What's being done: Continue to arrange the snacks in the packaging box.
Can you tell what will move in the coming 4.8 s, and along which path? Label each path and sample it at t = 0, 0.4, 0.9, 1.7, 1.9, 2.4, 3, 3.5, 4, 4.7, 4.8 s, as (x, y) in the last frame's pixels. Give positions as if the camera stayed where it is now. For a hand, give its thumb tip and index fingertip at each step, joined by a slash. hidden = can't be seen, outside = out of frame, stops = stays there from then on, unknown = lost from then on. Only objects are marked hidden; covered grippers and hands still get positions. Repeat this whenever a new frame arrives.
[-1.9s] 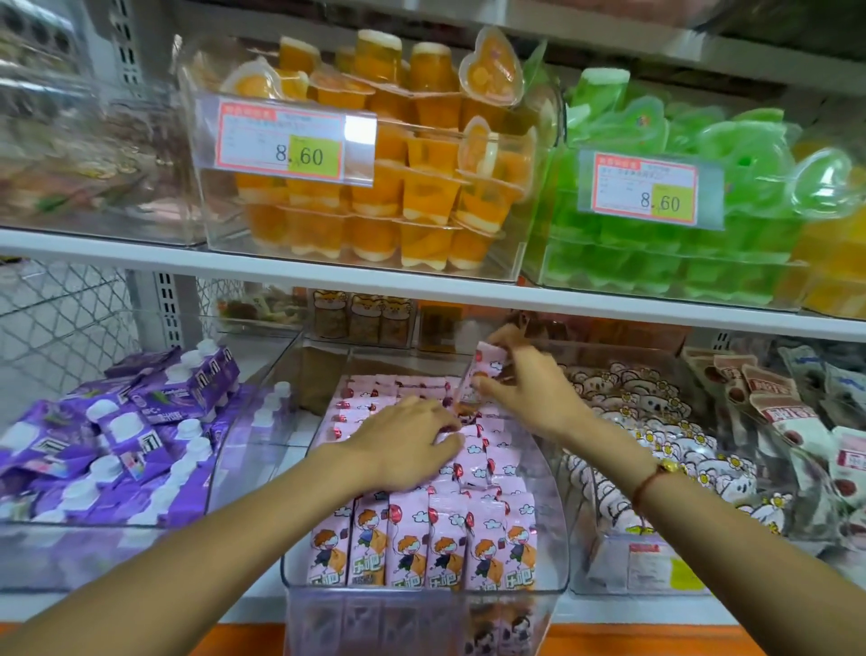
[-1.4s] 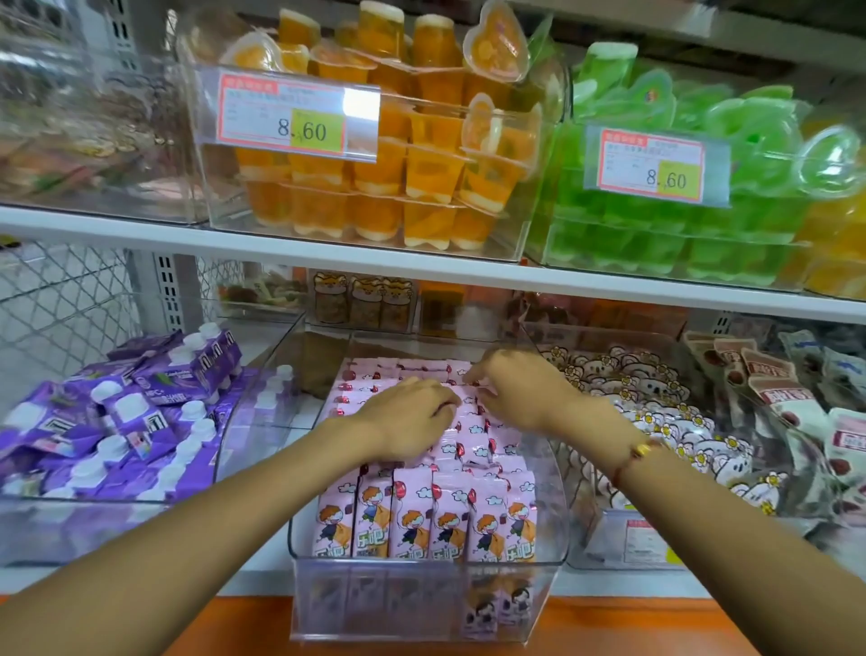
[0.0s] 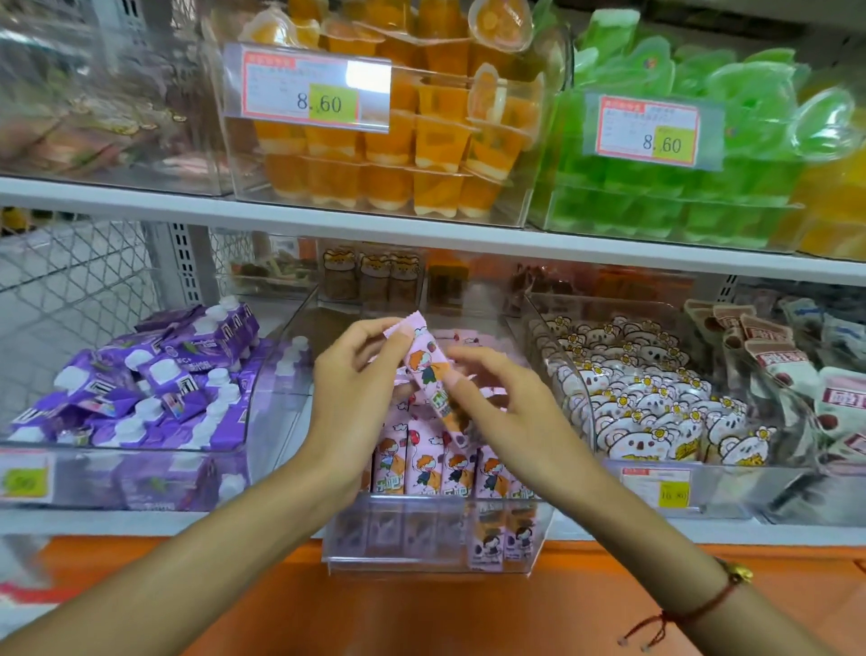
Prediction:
pink cartoon snack packet: (430, 375) (463, 379) (470, 362) (468, 370) (467, 371) (451, 350) (489, 343) (450, 320) (468, 348) hidden hidden
left hand: (405, 328)/(415, 320) (473, 394)/(454, 344) (459, 393)/(460, 357) (472, 382)/(471, 343) (457, 404)/(463, 349) (460, 373)/(444, 340) (469, 364)/(456, 316) (448, 320)/(437, 290) (483, 351)/(481, 318) (483, 374)/(477, 375) (482, 367)/(478, 372)
right hand: (443, 366)/(430, 350) (476, 362)/(460, 353) (478, 367)/(459, 344) (475, 371)/(477, 333) (463, 402)/(474, 352) (472, 388)/(474, 344) (526, 339)/(528, 323) (478, 440)/(469, 410) (491, 459)/(471, 438) (488, 447)/(482, 426) (481, 448)/(479, 424)

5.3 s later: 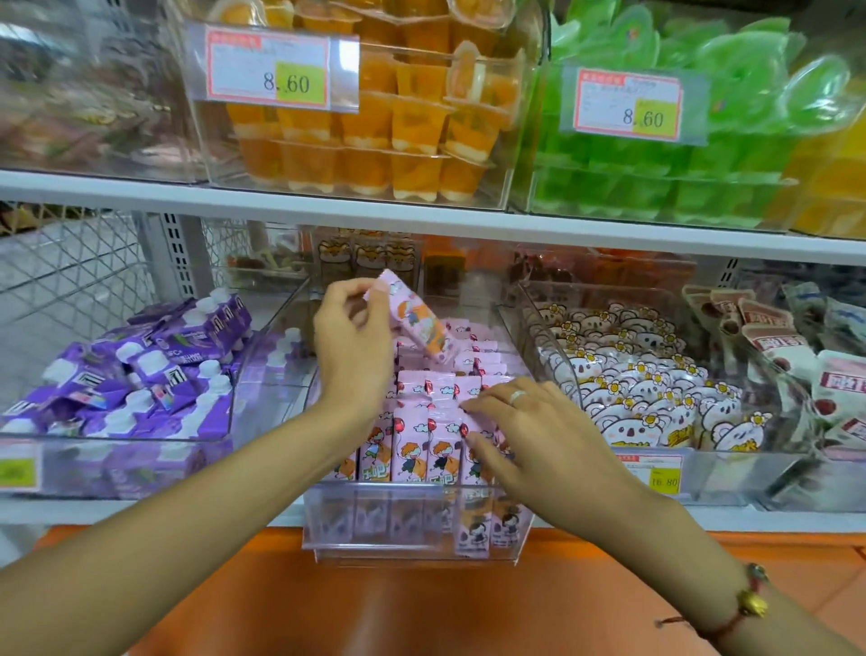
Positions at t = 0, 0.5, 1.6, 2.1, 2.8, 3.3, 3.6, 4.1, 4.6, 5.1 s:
pink cartoon snack packet: (413, 315) (423, 378) (444, 345) (452, 353) (493, 343) (539, 319) (507, 318) (473, 334) hidden hidden
left hand: (375, 283)/(380, 283) (385, 320)/(399, 312) (442, 363)/(438, 319) (441, 379)/(450, 336) (463, 356)/(472, 326) (461, 343)/(467, 320) (464, 373)/(472, 367) (446, 381)/(470, 375) (443, 379)/(461, 371) (466, 413)/(475, 392)
right hand: (464, 427)/(455, 398) (428, 380)/(426, 355) (451, 363)/(452, 340) (454, 374)/(458, 324) (477, 351)/(483, 321) (541, 315)/(571, 279) (494, 327)/(523, 290) (465, 344)/(468, 303) (452, 370)/(453, 350) (453, 388)/(461, 375)

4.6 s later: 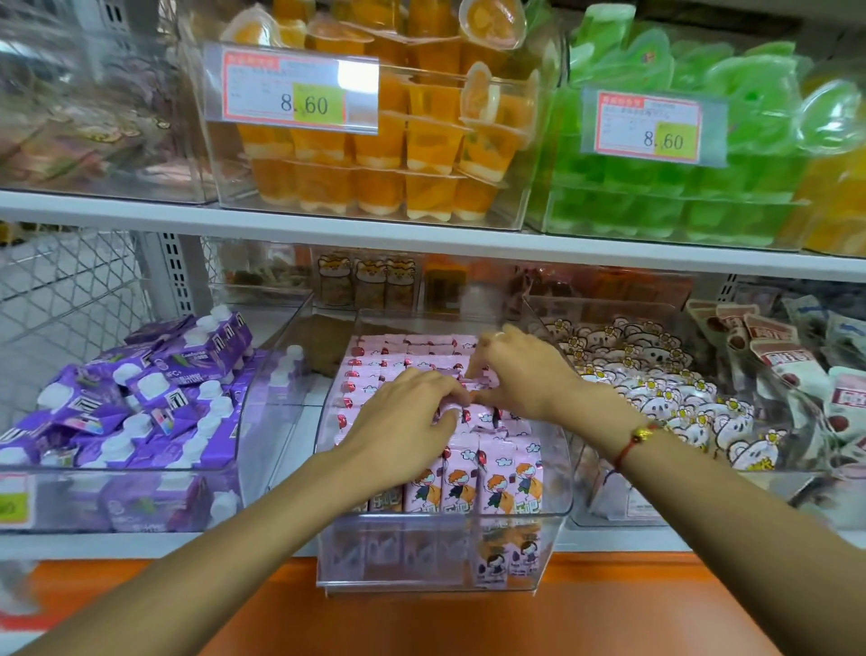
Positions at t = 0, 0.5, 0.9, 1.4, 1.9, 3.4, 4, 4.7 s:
pink cartoon snack packet: hidden hidden (503, 363) (480, 374) (480, 379) (451, 376) (469, 368) (481, 392)
left hand: (456, 400)/(473, 392) (483, 437)/(490, 415) (447, 394)/(454, 364) (473, 411)/(464, 369) (491, 412)/(477, 361) (455, 368)/(408, 327) (454, 367)/(435, 331) (496, 396)/(493, 351)
right hand: (462, 390)/(462, 369) (465, 409)/(472, 394) (520, 313)/(527, 325) (537, 333)/(526, 339) (477, 373)/(492, 350) (497, 374)/(499, 348) (536, 396)/(527, 364) (557, 420)/(543, 400)

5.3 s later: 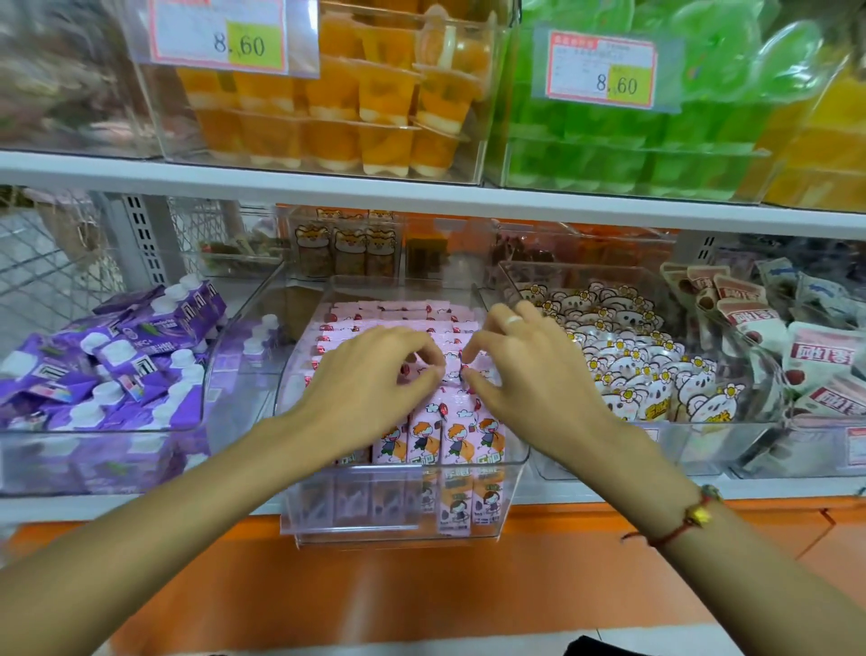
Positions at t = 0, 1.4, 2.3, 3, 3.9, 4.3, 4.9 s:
pink cartoon snack packet: hidden (461, 331) (469, 372) (467, 331) (497, 326) (470, 353) hidden
left hand: (441, 363)/(445, 367) (453, 361)/(448, 343) (469, 362)/(478, 376) (455, 373)/(465, 325) (459, 403)/(434, 353) (469, 427)/(445, 389) (460, 425)/(442, 389)
right hand: (458, 363)/(464, 350) (523, 290)/(513, 293) (473, 328)/(476, 323) (460, 352)/(467, 314) (504, 324)/(511, 281) (472, 351)/(472, 312) (450, 375)/(433, 363)

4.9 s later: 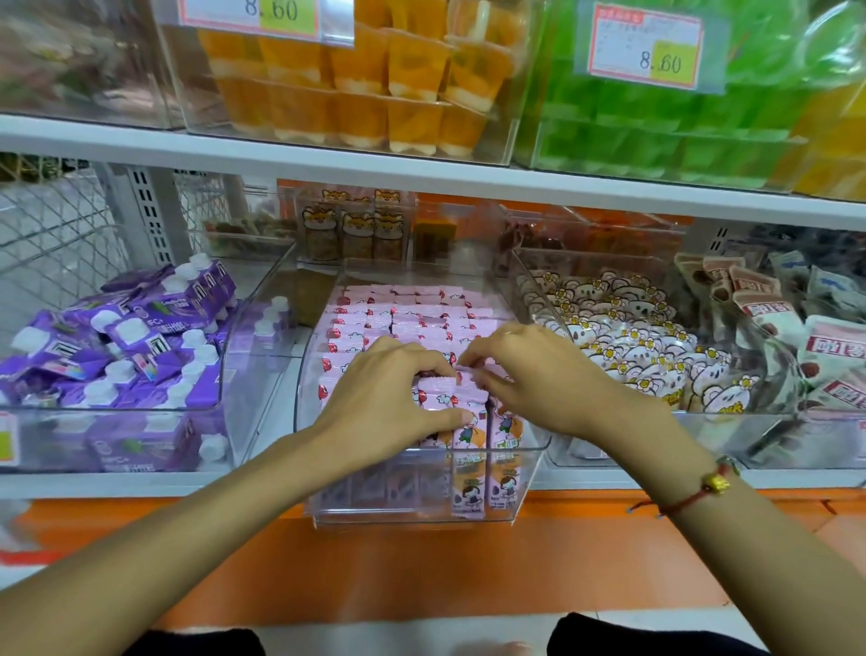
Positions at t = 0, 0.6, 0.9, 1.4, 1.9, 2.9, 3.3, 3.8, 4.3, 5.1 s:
pink cartoon snack packet: (470, 448) (482, 377) (506, 332) (503, 327) (503, 344) (527, 306) (485, 399) (470, 440) stops
left hand: (480, 410)/(461, 375) (475, 311)/(476, 310) (507, 367)/(489, 322) (491, 346)/(489, 317) (506, 329)/(505, 324) (489, 374)/(476, 312) (451, 400)/(457, 379) (443, 395)/(448, 380) (465, 284)/(467, 278) (450, 231)/(448, 227)
right hand: (469, 360)/(451, 348) (474, 355)/(469, 321) (511, 306)/(507, 293) (506, 305)/(496, 289) (510, 293)/(511, 287) (518, 296)/(548, 286) (475, 401)/(484, 346) (469, 404)/(449, 377) (526, 371)/(520, 336) (527, 337)/(526, 328)

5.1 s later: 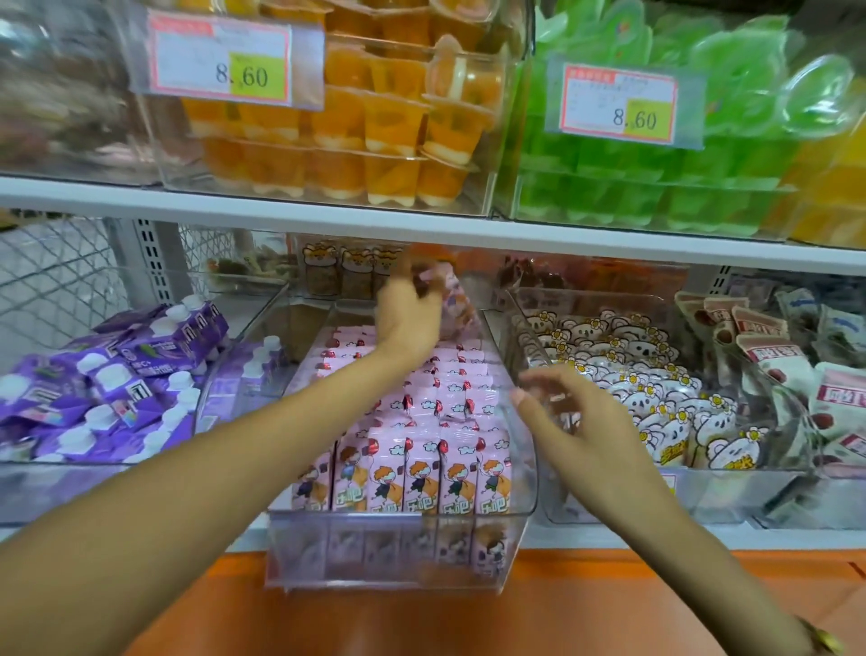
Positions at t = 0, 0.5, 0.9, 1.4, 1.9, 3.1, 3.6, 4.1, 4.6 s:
pink cartoon snack packet: (455, 300) (468, 372) (466, 347) (453, 397) (452, 373) (454, 336) (458, 318) (454, 321) hidden
left hand: (438, 275)/(436, 270) (411, 338)/(418, 318) (459, 390)/(447, 346) (460, 386)/(478, 382) (454, 410)/(453, 352) (426, 354)/(429, 314) (463, 330)/(461, 311) (467, 320)/(465, 292) (463, 329)/(467, 331)
right hand: (511, 390)/(511, 379) (451, 373)/(460, 344) (469, 356)/(460, 324) (466, 363)/(468, 346) (456, 395)/(452, 344) (535, 375)/(544, 349) (513, 424)/(509, 389) (520, 435)/(511, 401) (517, 435)/(516, 403)

